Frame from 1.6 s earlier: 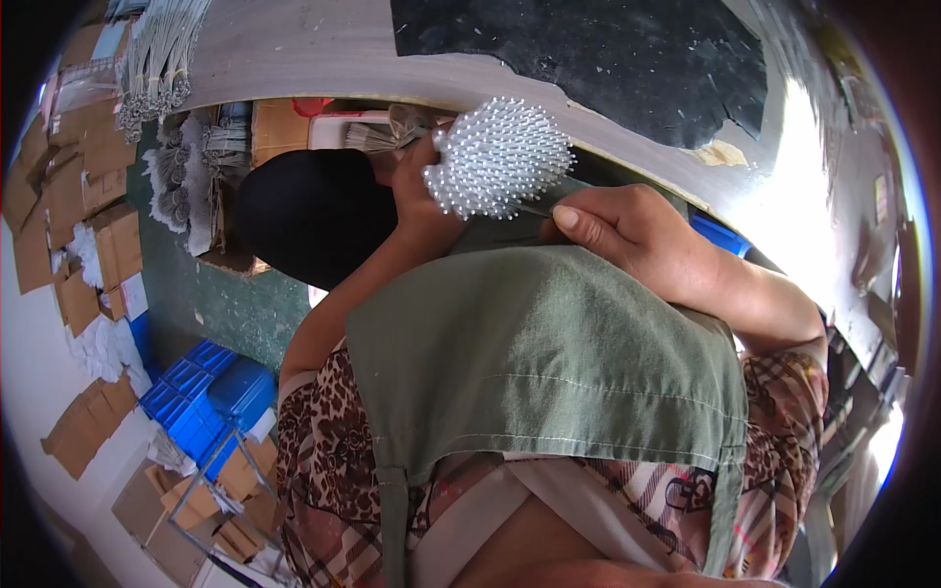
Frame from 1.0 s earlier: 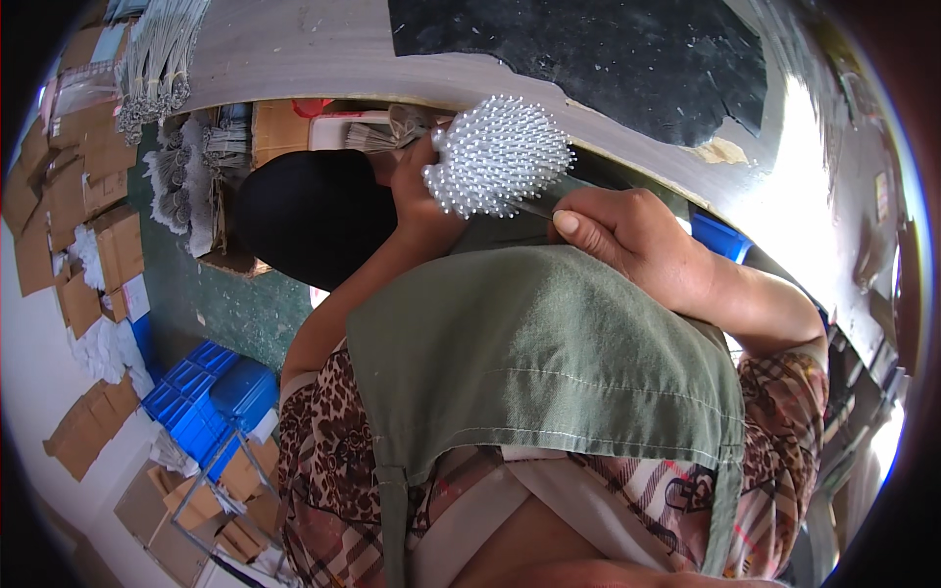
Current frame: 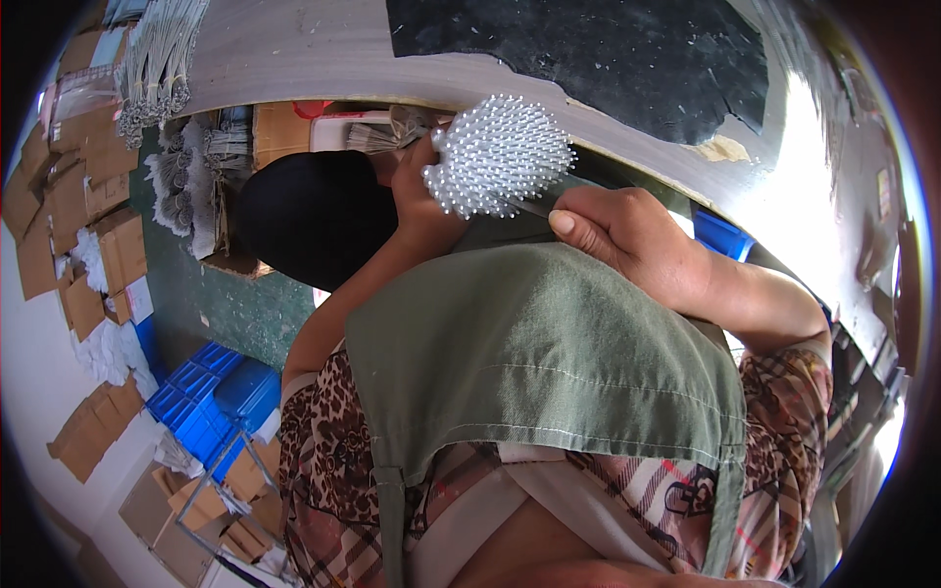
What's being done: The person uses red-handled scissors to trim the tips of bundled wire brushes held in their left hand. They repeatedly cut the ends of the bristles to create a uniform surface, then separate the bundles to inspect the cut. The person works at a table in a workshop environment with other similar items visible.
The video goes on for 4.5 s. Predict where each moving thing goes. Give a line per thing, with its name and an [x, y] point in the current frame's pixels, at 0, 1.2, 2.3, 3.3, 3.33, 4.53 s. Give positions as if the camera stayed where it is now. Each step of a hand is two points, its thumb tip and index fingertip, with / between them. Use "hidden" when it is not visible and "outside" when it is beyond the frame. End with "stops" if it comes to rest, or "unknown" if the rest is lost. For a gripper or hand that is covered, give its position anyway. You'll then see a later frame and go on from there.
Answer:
bundle of white-tipped wire brushes: [496, 156] [483, 154] [482, 153] [484, 148] [483, 145] [490, 197]
red-handled scissors: [545, 212] [546, 194] [556, 186] [546, 165] [547, 143] [469, 106]
left hand: [492, 172]/[474, 134] [497, 158]/[498, 138] [469, 160]/[451, 115] [476, 165]/[452, 120] [478, 171]/[455, 125] [485, 202]/[493, 142]
right hand: [552, 221]/[578, 237] [560, 194]/[573, 236] [572, 201]/[575, 186] [566, 181]/[563, 160] [571, 160]/[563, 139] [487, 155]/[485, 123]

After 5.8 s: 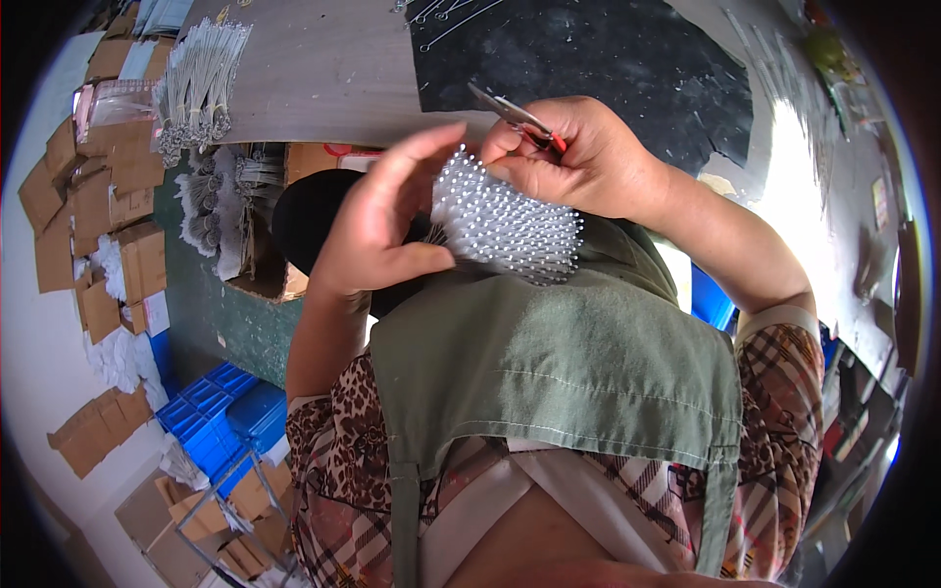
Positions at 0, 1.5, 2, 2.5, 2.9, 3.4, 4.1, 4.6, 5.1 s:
bundle of white-tipped wire brushes: [503, 218] [517, 158] [515, 162] [512, 165] [511, 164] [513, 167] [516, 167] [452, 176] [361, 65]
red-handled scissors: [523, 122] [512, 32] [502, 30] [503, 30] [500, 29] [502, 31] [517, 34] outside outside
left hand: [463, 258]/[463, 141] [480, 104]/[479, 98] [472, 100]/[470, 92] [462, 96]/[464, 91] [464, 99]/[464, 94] [461, 95]/[462, 90] [449, 187]/[451, 127] [492, 222]/[491, 149] [383, 53]/[381, 15]
right hand: [498, 175]/[491, 165] [504, 88]/[513, 90] [495, 84]/[502, 84] [492, 86]/[502, 86] [489, 87]/[498, 88] [492, 88]/[501, 90] [492, 90]/[504, 92] [465, 46]/[453, 60] [414, 165]/outside

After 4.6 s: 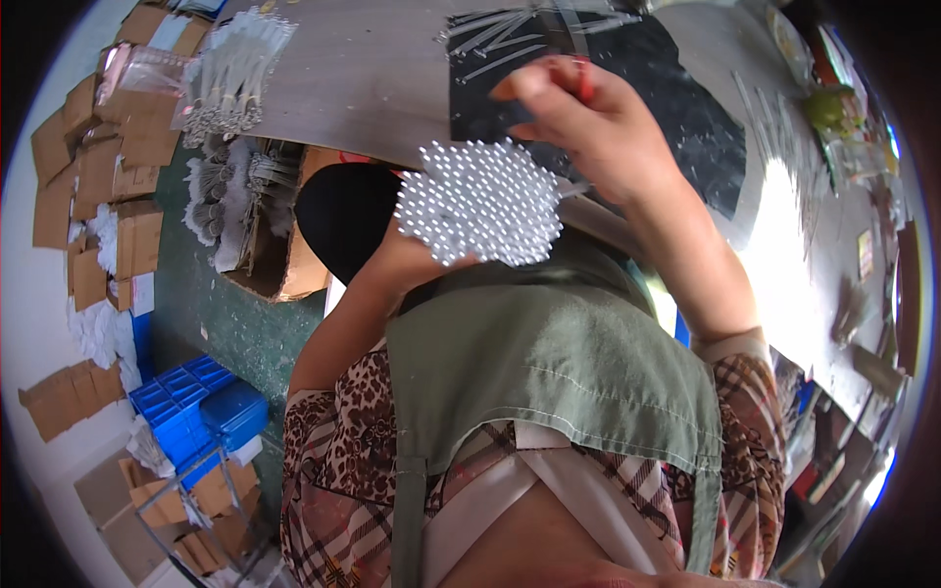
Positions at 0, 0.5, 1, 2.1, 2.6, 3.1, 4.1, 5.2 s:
bundle of white-tipped wire brushes: [478, 201] [425, 90] [405, 86] [459, 102] [487, 137] [513, 166] [507, 148] [505, 160]
red-handled scissors: [575, 56] [575, 67] [528, 56] [598, 105] [603, 116] [572, 121] [552, 118] [555, 125]
left hand: [508, 247]/[514, 182] [435, 81]/[438, 46] [455, 56]/[486, 33] [436, 114]/[415, 68] [484, 174]/[464, 127] [531, 235]/[503, 179] [508, 162]/[516, 144] [509, 149]/[514, 137]
right hand: [520, 93]/[504, 102] [476, 184]/[466, 19] [453, 156]/[449, 26] [620, 133]/[614, 122] [582, 157]/[580, 143] [562, 152]/[561, 142] [546, 147]/[537, 135] [539, 155]/[539, 135]

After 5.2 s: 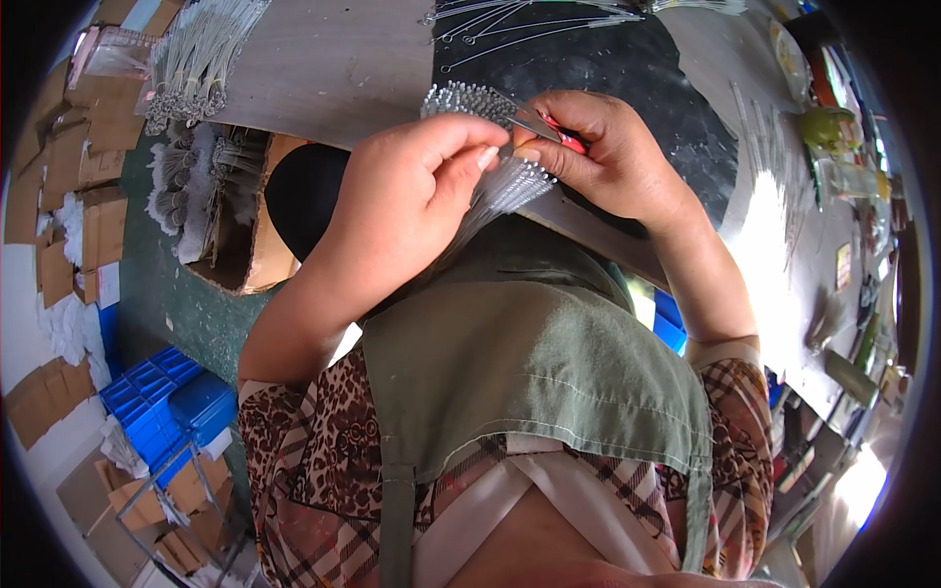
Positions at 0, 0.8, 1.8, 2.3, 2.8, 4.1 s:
bundle of white-tipped wire brushes: [485, 165] [492, 171] [493, 170] [493, 168] [484, 162] [432, 170]
red-handled scissors: [545, 128] [548, 132] [551, 130] [550, 128] [549, 130] [565, 150]
left hand: [491, 154]/[498, 139] [499, 161]/[502, 151] [498, 159]/[499, 152] [499, 158]/[502, 147] [480, 151]/[490, 151] [485, 236]/[478, 168]
right hand: [525, 161]/[525, 137] [527, 162]/[528, 139] [529, 155]/[533, 140] [525, 158]/[521, 128] [524, 156]/[528, 138] [489, 262]/[490, 137]

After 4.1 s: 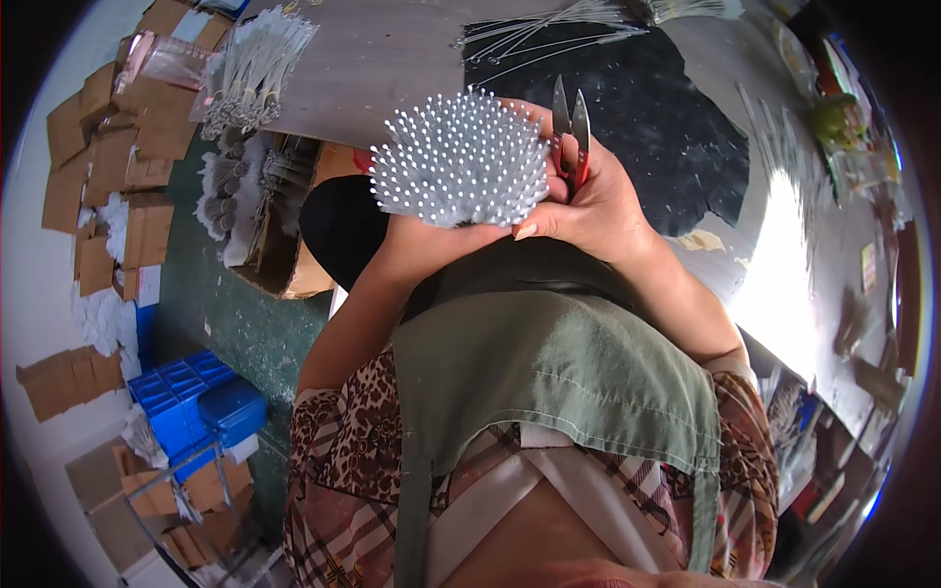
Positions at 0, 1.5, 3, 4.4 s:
bundle of white-tipped wire brushes: [460, 162] [468, 223] [488, 213] [514, 240]
red-handled scissors: [570, 137] [547, 196] [565, 178] hidden
left hand: [509, 224]/[502, 165] [513, 218]/[528, 194] [528, 220]/[528, 202] [496, 237]/[493, 199]
right hand: [508, 236]/[507, 131] [512, 272]/[496, 187] [540, 200]/[541, 188] [782, 109]/[776, 104]

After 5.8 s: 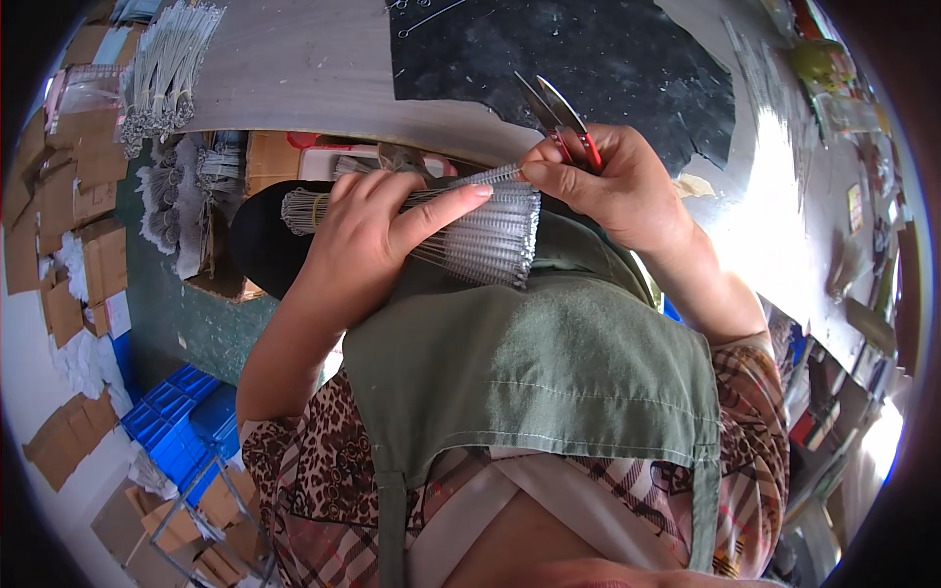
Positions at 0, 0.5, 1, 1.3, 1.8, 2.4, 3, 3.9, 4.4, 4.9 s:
bundle of white-tipped wire brushes: [456, 229] [452, 226] [454, 227] [457, 226] [458, 230] [461, 223] [459, 226] [425, 181] [419, 182] [432, 162]
red-handled scissors: [562, 125] [561, 116] [596, 85] [545, 114] [499, 163] [480, 174] [484, 172] [515, 138] [504, 142] [516, 130]
left hand: [411, 224]/[482, 193] [416, 226]/[481, 190] [414, 226]/[478, 185] [415, 222]/[468, 185] [402, 222]/[455, 181] [414, 233]/[463, 180] [410, 238]/[461, 185] [456, 164]/[475, 131] [450, 169]/[465, 135] [452, 201]/[435, 155]
right hand: [532, 174]/[531, 174] [521, 169]/[523, 169] [558, 128]/[559, 131] [529, 166]/[523, 156] [516, 197]/[513, 181] [514, 181]/[509, 167] [516, 187]/[514, 174] [486, 254]/[455, 130] [476, 249]/[451, 132] [479, 219]/[473, 147]

